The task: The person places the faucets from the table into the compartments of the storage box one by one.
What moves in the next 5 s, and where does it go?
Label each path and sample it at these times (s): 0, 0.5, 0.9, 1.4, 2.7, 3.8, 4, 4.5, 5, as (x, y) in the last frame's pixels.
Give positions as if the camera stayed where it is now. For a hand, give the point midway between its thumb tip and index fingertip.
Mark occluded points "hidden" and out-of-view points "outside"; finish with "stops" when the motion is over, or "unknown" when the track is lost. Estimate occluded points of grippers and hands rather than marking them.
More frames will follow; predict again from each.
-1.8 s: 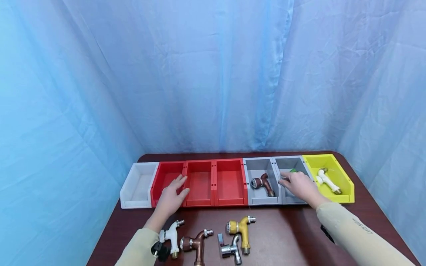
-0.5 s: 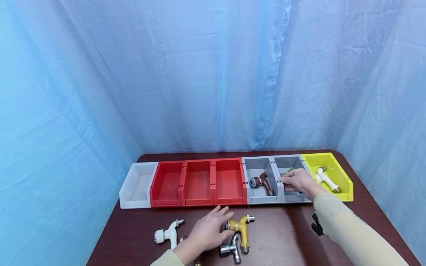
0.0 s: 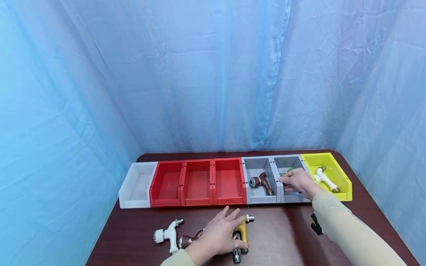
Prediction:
yellow faucet: (242, 228) (242, 228) (243, 229) (243, 228) (239, 227) (232, 205) (230, 198) (225, 189) (225, 182)
left hand: (249, 231) (252, 238) (252, 239) (251, 241) (247, 241) (240, 221) (238, 213) (233, 202) (233, 195)

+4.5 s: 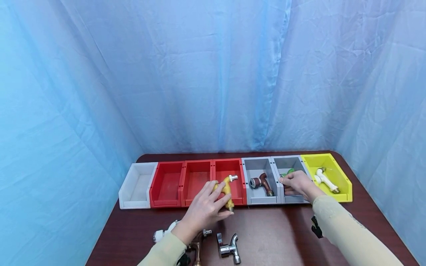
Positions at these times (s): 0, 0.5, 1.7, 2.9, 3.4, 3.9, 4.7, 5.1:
yellow faucet: (226, 189) (225, 183) (226, 176) (229, 175) (231, 178) (231, 182) stops
left hand: (234, 203) (233, 196) (235, 187) (238, 184) (239, 187) (238, 189) (243, 202) (245, 216)

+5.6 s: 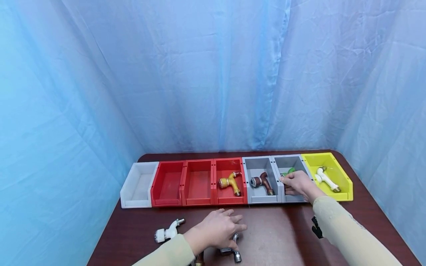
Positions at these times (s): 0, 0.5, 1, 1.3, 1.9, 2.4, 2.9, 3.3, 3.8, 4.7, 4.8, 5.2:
chrome faucet: (231, 249) (231, 249) (232, 249) (233, 249) (235, 247) (236, 244) (233, 236) (230, 231) (225, 214) (211, 189) (210, 189) (208, 183)
left hand: (245, 238) (236, 253) (232, 249) (232, 248) (238, 248) (238, 249) (236, 244) (231, 237) (226, 222) (213, 198) (212, 196) (211, 191)

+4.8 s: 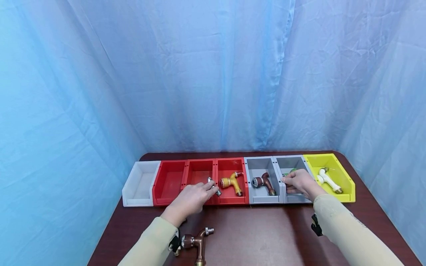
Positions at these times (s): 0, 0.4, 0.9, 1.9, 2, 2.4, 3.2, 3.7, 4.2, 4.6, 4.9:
chrome faucet: (212, 188) (210, 182) (207, 181) (202, 176) (202, 176) (203, 186) stops
left hand: (214, 196) (213, 191) (209, 188) (207, 184) (207, 184) (206, 186) (210, 198) (211, 211) (211, 227) (210, 241) (211, 251)

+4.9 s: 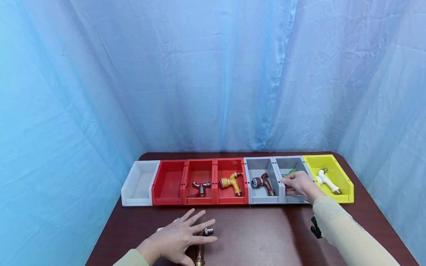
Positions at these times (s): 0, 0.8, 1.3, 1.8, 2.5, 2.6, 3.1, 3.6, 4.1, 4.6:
copper-brown faucet: (199, 242) (199, 242) (199, 242) (199, 241) (198, 237) (198, 234) (195, 222) (190, 216) (188, 209) (186, 204)
left hand: (210, 251) (210, 265) (208, 264) (208, 262) (206, 257) (205, 255) (201, 242) (197, 236) (194, 229) (192, 224)

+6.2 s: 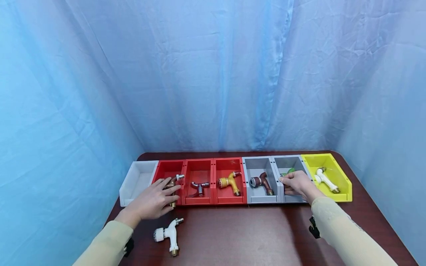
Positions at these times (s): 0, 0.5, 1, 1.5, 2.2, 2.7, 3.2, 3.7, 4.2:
left hand: (178, 202) (177, 195) (178, 192) (177, 192) (176, 193) (172, 202) (175, 215) (185, 230) (189, 242)

